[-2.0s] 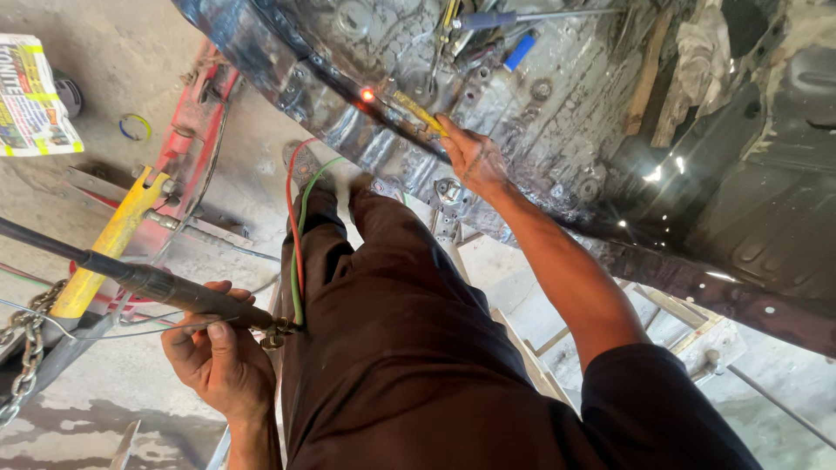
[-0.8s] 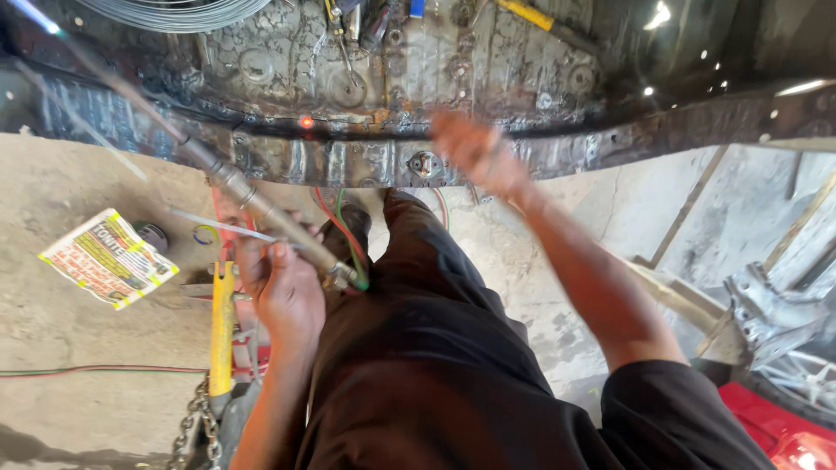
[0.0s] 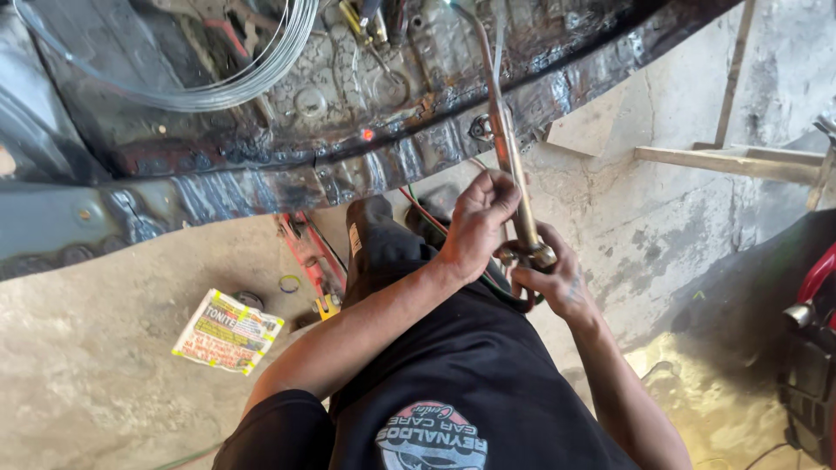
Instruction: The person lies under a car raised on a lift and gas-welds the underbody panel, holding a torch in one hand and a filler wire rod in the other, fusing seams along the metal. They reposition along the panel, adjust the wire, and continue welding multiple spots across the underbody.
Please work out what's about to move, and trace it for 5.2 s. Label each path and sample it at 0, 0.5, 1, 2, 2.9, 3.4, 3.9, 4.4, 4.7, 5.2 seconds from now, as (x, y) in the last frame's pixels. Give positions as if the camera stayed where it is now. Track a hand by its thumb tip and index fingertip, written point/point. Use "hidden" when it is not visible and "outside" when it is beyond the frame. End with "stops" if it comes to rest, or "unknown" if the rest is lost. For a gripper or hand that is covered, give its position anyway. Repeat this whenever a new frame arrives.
gas welding torch: (504, 144) (626, 173) (529, 213) (459, 199) stops
thin bent filler wire rod: (481, 163) (400, 165) (383, 154) (382, 165) (380, 163) stops
left hand: (515, 187)/(513, 190) (396, 218)/(396, 216) (363, 208)/(363, 208) (362, 216)/(360, 214) (360, 215)/(359, 212) stops
right hand: (518, 273)/(519, 221) (584, 314)/(592, 261) (529, 311)/(549, 261) (464, 265)/(473, 236) (460, 266)/(471, 236) (460, 271)/(471, 237) (457, 276)/(471, 238) stops

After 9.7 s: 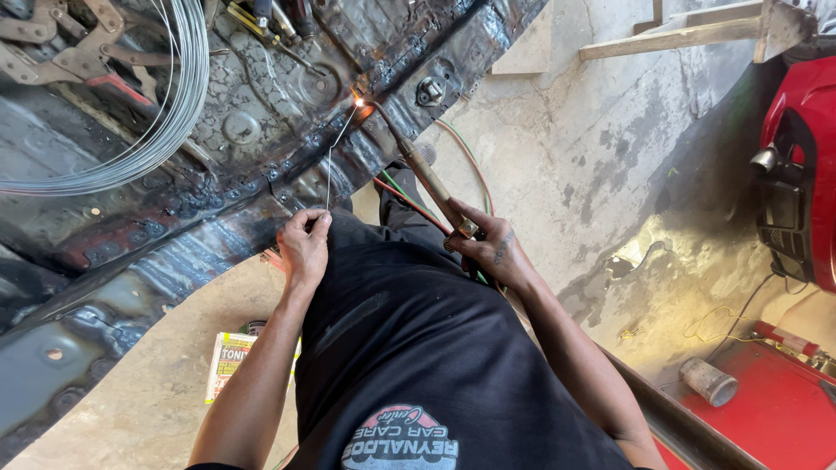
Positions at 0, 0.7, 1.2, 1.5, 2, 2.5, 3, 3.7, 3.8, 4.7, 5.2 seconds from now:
right hand: (448, 245)/(450, 199) (449, 243)/(451, 198) (453, 243)/(454, 198) (452, 242)/(454, 199) (456, 228)/(453, 199) (457, 227)/(454, 198) (456, 228)/(453, 200) (457, 230)/(454, 200) (457, 230)/(455, 201) (457, 233)/(456, 199) (453, 243)/(456, 199)

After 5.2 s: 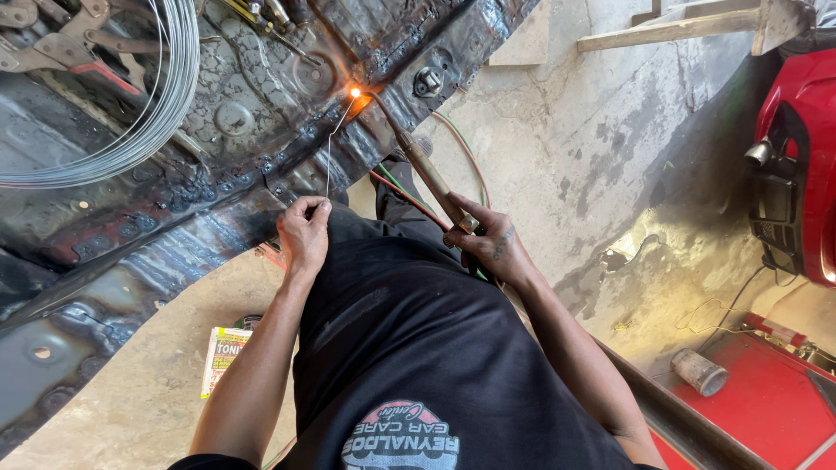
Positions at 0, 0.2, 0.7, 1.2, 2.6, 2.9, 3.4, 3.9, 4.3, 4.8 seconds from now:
right hand: (446, 239)/(450, 194) (447, 239)/(450, 193) (447, 238)/(451, 193) (447, 237)/(451, 192) (452, 224)/(451, 193) stops

